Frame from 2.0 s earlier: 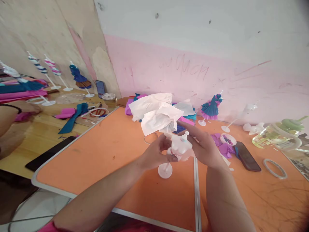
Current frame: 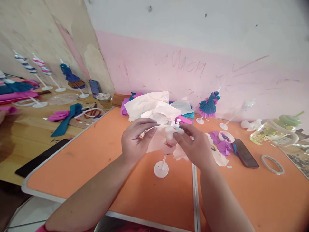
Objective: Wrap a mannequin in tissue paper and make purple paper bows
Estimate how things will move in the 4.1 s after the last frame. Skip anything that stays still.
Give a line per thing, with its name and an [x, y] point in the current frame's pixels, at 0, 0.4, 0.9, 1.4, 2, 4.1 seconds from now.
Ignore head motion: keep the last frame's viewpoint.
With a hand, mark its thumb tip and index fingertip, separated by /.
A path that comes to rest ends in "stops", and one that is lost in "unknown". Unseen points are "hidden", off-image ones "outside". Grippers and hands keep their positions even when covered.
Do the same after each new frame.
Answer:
small pale pink tissue paper piece: [163, 139] [169, 142] [174, 138] [170, 138] [173, 134] [166, 136]
left hand: [154, 128]/[158, 126] [164, 142]/[159, 134] [165, 141]/[161, 131] [167, 139]/[167, 135] [172, 141]/[171, 129] unknown
right hand: [176, 134]/[177, 126] [176, 135]/[177, 131] [177, 134]/[178, 130] [174, 133]/[177, 132] [176, 132]/[178, 127] [166, 147]/[166, 146]

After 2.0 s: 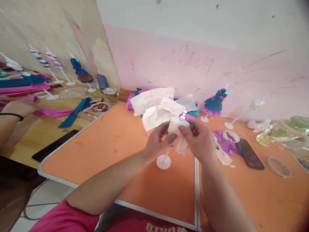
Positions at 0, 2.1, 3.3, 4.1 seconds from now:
right hand: [182, 127]/[184, 122] [171, 141]/[171, 140] [182, 130]/[184, 127] [184, 129]/[186, 128]

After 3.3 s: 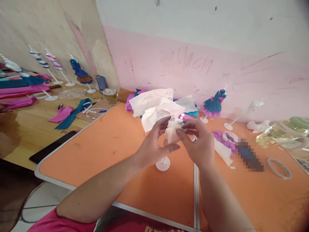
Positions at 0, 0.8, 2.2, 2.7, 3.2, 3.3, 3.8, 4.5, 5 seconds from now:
small pale pink tissue paper piece: [173, 134] [173, 135] [165, 127] [169, 136] [176, 137] [177, 136] [180, 137] [180, 139] [192, 150]
small white mannequin on a stand: [170, 140] [172, 142] [168, 131] [171, 144] [179, 143] [179, 142] [180, 144] [174, 147] [185, 148]
left hand: [178, 147]/[171, 117] [173, 139]/[172, 123] [163, 126]/[161, 118] [164, 132]/[168, 125] [177, 148]/[178, 128] unknown
right hand: [181, 131]/[183, 128] [183, 130]/[185, 129] [176, 132]/[176, 133] [180, 137]/[184, 123] [187, 128]/[187, 120] [188, 127]/[188, 119] [190, 126]/[189, 119] [181, 141]/[179, 126] [196, 156]/[196, 141]

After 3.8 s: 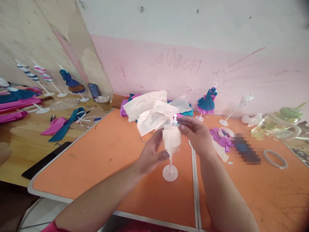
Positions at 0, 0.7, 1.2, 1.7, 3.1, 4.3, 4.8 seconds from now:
small pale pink tissue paper piece: [171, 138] [151, 138] [163, 149] [158, 151] [177, 154] [180, 158] [180, 158]
small white mannequin on a stand: [171, 144] [165, 147] [176, 148] [173, 154] [174, 161] [174, 164] [174, 164]
yellow and black thread snips: [216, 142] [216, 142] [216, 142] [216, 142] [216, 142] [216, 142] [199, 135]
thin, nearly empty tape roll: hidden hidden hidden [146, 136] [146, 136] [150, 135] [154, 137]
left hand: [173, 151]/[173, 129] [173, 152]/[167, 134] [170, 155]/[172, 151] [172, 154]/[170, 154] [177, 168]/[174, 154] [150, 142]/[150, 144] [154, 145]/[156, 147]
right hand: [180, 126]/[179, 119] [171, 141]/[169, 127] [187, 155]/[186, 139] [183, 155]/[178, 139] [183, 145]/[185, 142] [201, 145]/[199, 145] [210, 141]/[210, 139]

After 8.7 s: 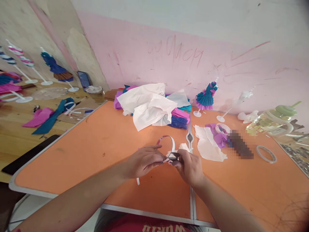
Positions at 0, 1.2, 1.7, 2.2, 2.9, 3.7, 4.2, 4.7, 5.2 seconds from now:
yellow and black thread snips: [175, 156] [223, 146] [234, 157] stops
white tape roll: [266, 154] [266, 154] [266, 154] [233, 152] [162, 148] [166, 145] [155, 140] [161, 146] [160, 137]
left hand: [160, 163]/[166, 162] [150, 146]/[155, 145] [150, 145]/[155, 143] [153, 152]/[160, 139] [151, 149]/[156, 155] [157, 155]/[161, 157] [141, 133]/[149, 138] [161, 154]/[165, 151] [153, 140]/[158, 145]
right hand: [173, 161]/[175, 156] [221, 145]/[221, 143] unknown

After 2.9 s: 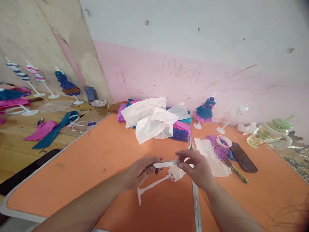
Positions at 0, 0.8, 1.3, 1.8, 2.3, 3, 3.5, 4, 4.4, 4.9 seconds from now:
yellow and black thread snips: [238, 172] [238, 172] [238, 172] [238, 172] [238, 172] [238, 172] [238, 172] [205, 167] [184, 163] [172, 170]
white tape roll: [166, 164] [170, 161] [158, 156] [164, 162] [164, 153] [167, 170] [162, 162] [160, 158] [163, 160] [166, 164]
left hand: [156, 167]/[160, 172] [160, 172]/[164, 174] [145, 148]/[152, 154] [165, 171]/[168, 168] [158, 157]/[162, 161] [164, 173]/[160, 185] [162, 165]/[160, 173] [157, 158]/[155, 167] [161, 162]/[159, 171] [166, 170]/[166, 175]
right hand: [178, 163]/[176, 155] [198, 144]/[195, 144] [184, 164]/[179, 146] [161, 178]/[161, 176] [182, 159]/[183, 159] [174, 175]/[173, 174] [197, 157]/[197, 152] unknown

